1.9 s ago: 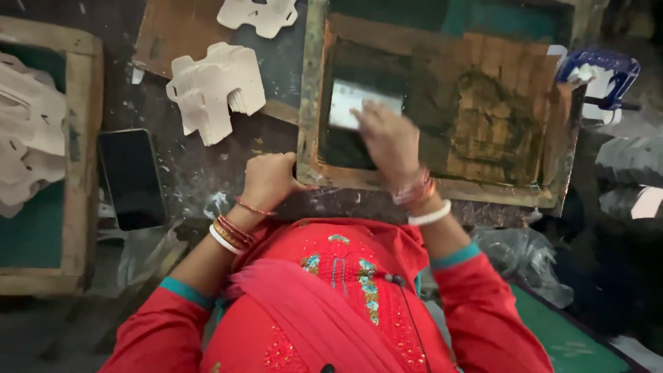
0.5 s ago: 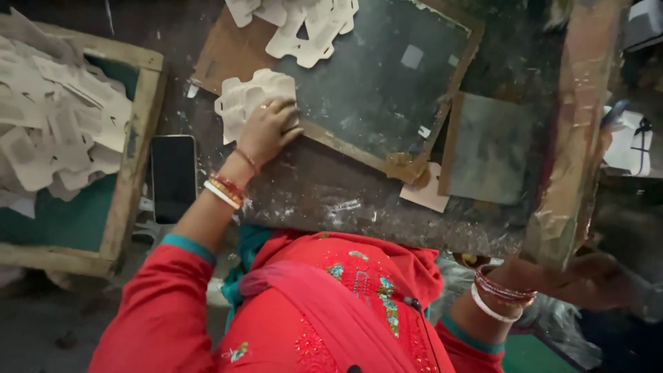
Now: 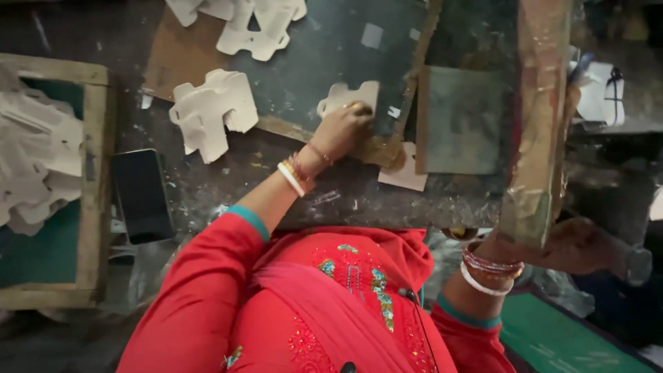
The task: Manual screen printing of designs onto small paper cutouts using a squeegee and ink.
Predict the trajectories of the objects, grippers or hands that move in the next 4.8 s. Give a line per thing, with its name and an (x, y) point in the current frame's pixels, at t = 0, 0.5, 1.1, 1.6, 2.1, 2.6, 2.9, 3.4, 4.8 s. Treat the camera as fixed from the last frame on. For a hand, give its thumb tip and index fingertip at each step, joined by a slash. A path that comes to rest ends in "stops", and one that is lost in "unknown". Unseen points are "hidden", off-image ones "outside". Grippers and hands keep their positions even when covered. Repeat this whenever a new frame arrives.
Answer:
wooden screen printing frame: (541, 114) (528, 125) (428, 97) (431, 100) (430, 92) (450, 82) (487, 87) (504, 88) (471, 91)
white squeegee: (632, 261) (628, 264) (397, 149) (349, 132) (354, 139) (464, 186) (558, 207) (589, 235) (494, 185)
blue C-clamp: (580, 70) (572, 80) (567, 78) (567, 78) (567, 78) (554, 74) (555, 71) (557, 85) (576, 64)
white paper cutout: (349, 102) (362, 112) hidden hidden hidden (348, 105) (357, 110) hidden hidden
white paper cutout: (213, 108) (213, 108) (213, 108) (213, 108) (213, 108) (213, 108) (213, 108) (212, 111) (360, 103)
left hand: (365, 131)/(371, 126) (377, 138)/(381, 136) (317, 173)/(310, 167) (317, 190)/(289, 168) (314, 190)/(288, 169) (347, 159)/(353, 138) (357, 88)/(348, 82) (257, 132)/(249, 109) (357, 166)/(356, 166)
right hand: (557, 229)/(600, 237) (567, 211)/(590, 206) (419, 168)/(416, 153) (359, 143)/(356, 129) (356, 158)/(343, 143) (455, 174)/(463, 164) (528, 187)/(537, 167) (550, 207)/(544, 209) (480, 171)/(490, 156)

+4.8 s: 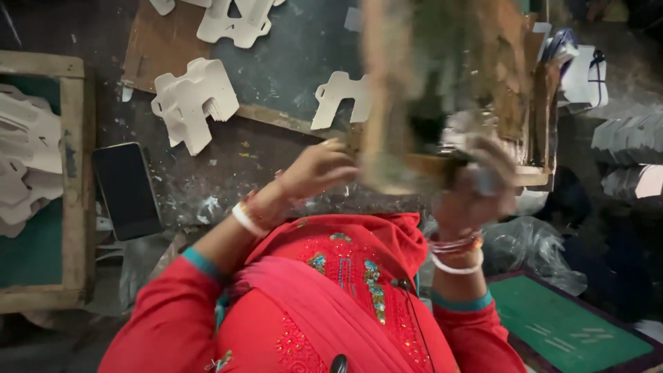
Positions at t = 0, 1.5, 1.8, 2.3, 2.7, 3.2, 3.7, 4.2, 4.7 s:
wooden screen printing frame: (456, 83) (469, 76) (500, 69) (502, 85) (497, 104) (497, 105) (412, 85) (416, 85) (421, 85)
white squeegee: (483, 178) (557, 193) (592, 207) (595, 221) (599, 218) (601, 208) (352, 144) (342, 107) (379, 166)
blue C-clamp: (561, 50) (537, 56) (542, 59) (542, 67) (548, 57) (545, 58) (552, 62) (552, 62) (550, 70)
white paper cutout: (344, 96) (336, 101) (290, 38) hidden hidden hidden hidden hidden hidden
white paper cutout: (195, 98) (195, 98) (195, 98) (232, 99) (344, 91) (341, 100) hidden hidden hidden
left hand: (344, 163)/(343, 162) (324, 83)/(320, 72) (273, 33)/(268, 28) (250, 123)/(249, 123) (360, 126)/(362, 117) (356, 128)/(364, 126) (303, 177)/(289, 166) (301, 193)/(273, 175) (323, 205)/(311, 179)
right hand: (468, 165)/(478, 149) (520, 178)/(535, 162) (550, 188)/(553, 180) (547, 199)/(569, 194) (552, 197)/(553, 197) (553, 188)/(560, 182) (377, 156)/(373, 141) (344, 132)/(333, 114) (388, 181)/(386, 167)

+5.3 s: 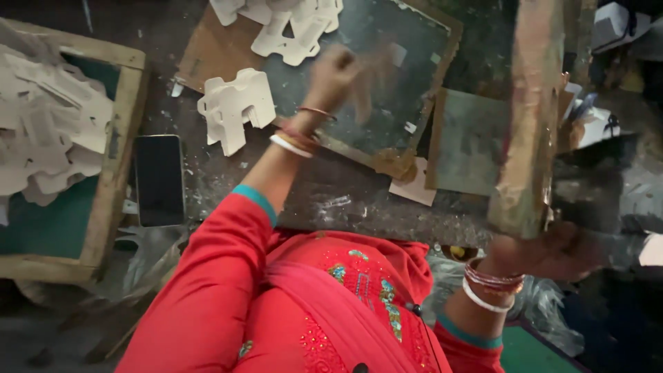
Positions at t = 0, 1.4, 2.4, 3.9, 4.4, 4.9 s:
wooden screen printing frame: (536, 112) (536, 148) (450, 112) (442, 112) (444, 110) (456, 112)
white squeegee: (616, 251) (627, 273) (466, 126) (406, 143) (446, 146) (389, 95)
white paper cutout: (237, 105) (385, 119) hidden hidden hidden hidden
left hand: (352, 65)/(346, 64) (390, 152)/(396, 149) (342, 193)/(324, 181) (338, 186)/(322, 175) (333, 188)/(314, 176) (335, 190)/(310, 179)
right hand: (578, 230)/(587, 215) (581, 240)/(581, 238) (461, 136)/(468, 141) (416, 158)/(401, 153) (466, 156)/(456, 145) (398, 111)/(393, 97)

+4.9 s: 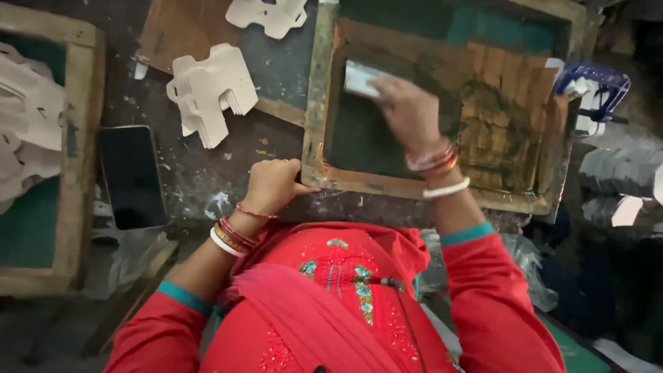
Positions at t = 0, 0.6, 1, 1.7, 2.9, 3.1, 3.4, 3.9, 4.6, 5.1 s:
wooden screen printing frame: (443, 95) (455, 103) (522, 101) (547, 106) (515, 122) (461, 98) (435, 104) (438, 99) (521, 93) (545, 106)
white squeegee: (369, 82) (408, 182) (608, 245) hidden (569, 237) (422, 171) (369, 95) (358, 173) (606, 236) (614, 261)
blue C-clamp: (595, 87) (596, 108) (583, 80) (581, 85) (594, 87) (606, 90) (588, 95) (588, 95) (585, 69) (589, 88)
white paper cutout: (212, 89) (212, 89) (212, 89) (221, 91) (373, 109) hidden hidden hidden (363, 101) hidden
left hand: (317, 189)/(290, 179) (338, 214)/(332, 199) (356, 86)/(349, 79) (256, 108)/(250, 102) (378, 169)/(393, 159) (334, 167)/(340, 165) (312, 197)/(285, 177) (316, 197)/(288, 177) (357, 77)/(346, 68) (250, 95)/(238, 80)
right hand: (380, 99)/(373, 83) (415, 192)/(415, 181) (548, 210)/(592, 215) (531, 225)/(565, 231) (541, 210)/(558, 199) (430, 185)/(441, 174) (380, 109)/(375, 95) (364, 195)/(353, 174) (562, 208)/(589, 211) (539, 203)/(589, 210)

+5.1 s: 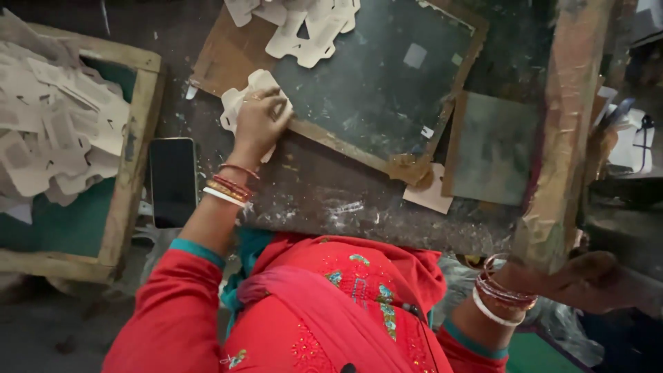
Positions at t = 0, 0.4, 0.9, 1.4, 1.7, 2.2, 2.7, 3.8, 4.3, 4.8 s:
wooden screen printing frame: (570, 130) (563, 142) (560, 152) (506, 116) (459, 115) (468, 114) (498, 113) (573, 135) (559, 147) (556, 138)
white squeegee: (644, 292) outside outside (534, 217) (387, 141) (385, 156) (476, 212) (662, 292) outside (646, 269)
blue C-clamp: (616, 114) (622, 104) (621, 105) (623, 100) (615, 108) (615, 108) (620, 121) (615, 118) (621, 109) (618, 112)
white paper cutout: (259, 102) (371, 116) (394, 120) (389, 119) (389, 119) (389, 119) (389, 119) hidden hidden hidden
white paper cutout: hidden (264, 103) (264, 103) (264, 103) (264, 103) (264, 103) (264, 103) (317, 110) (396, 119) (396, 125)
left hand: (290, 109)/(281, 95) (379, 144)/(389, 138) (407, 148)/(413, 147) (390, 195)/(392, 192) (342, 192)/(323, 175) (335, 204)/(313, 180) (375, 203)/(378, 179) (328, 135)/(328, 131) (413, 163)/(410, 149) (401, 155)/(409, 152)
right hand: (564, 227)/(616, 236) (583, 243)/(632, 254) (601, 255)/(644, 265) (514, 204)/(532, 192) (404, 151)/(400, 138) (388, 173)/(379, 158) (470, 206)/(486, 195) (608, 255)/(641, 241) (615, 253)/(633, 250) (610, 242)/(623, 233)

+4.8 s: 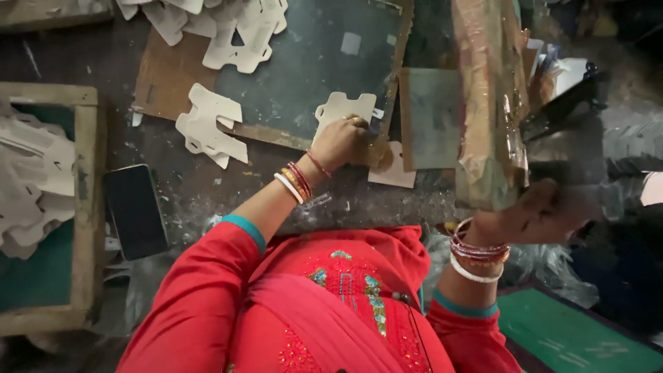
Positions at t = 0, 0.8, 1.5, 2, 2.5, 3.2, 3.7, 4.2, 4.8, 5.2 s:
wooden screen printing frame: (492, 98) (484, 96) (413, 95) (417, 89) (422, 79) (545, 57) (545, 77) (526, 85) (510, 99) (416, 81)
white squeegee: (590, 205) (580, 200) (347, 152) (348, 120) (366, 157) hidden hidden (634, 210) (625, 203) (359, 148)
blue C-clamp: (543, 64) (552, 65) (554, 65) (554, 65) (560, 56) hidden hidden hidden (552, 56) (554, 50)
white paper cutout: (345, 114) (352, 109) hidden hidden hidden (302, 55) hidden hidden hidden hidden
white paper cutout: (211, 122) (211, 122) (211, 122) (211, 122) (211, 122) (211, 122) (205, 110) (337, 93) (345, 107) hidden
left hand: (360, 142)/(367, 137) (368, 131)/(367, 109) (314, 189)/(293, 180) (303, 200)/(277, 180) (321, 196)/(305, 174) (294, 54)/(286, 49) (248, 125)/(247, 116) (357, 123)/(364, 116) (361, 138)/(369, 133) (299, 160)/(297, 156)
right hand: (556, 186)/(566, 176) (542, 182)/(552, 170) (377, 165)/(366, 147) (354, 140)/(341, 123) (376, 178)/(369, 161) (561, 183)/(593, 180) (577, 212)/(615, 207) (524, 178)/(587, 187) (572, 201)/(633, 195) (387, 160)/(384, 144)

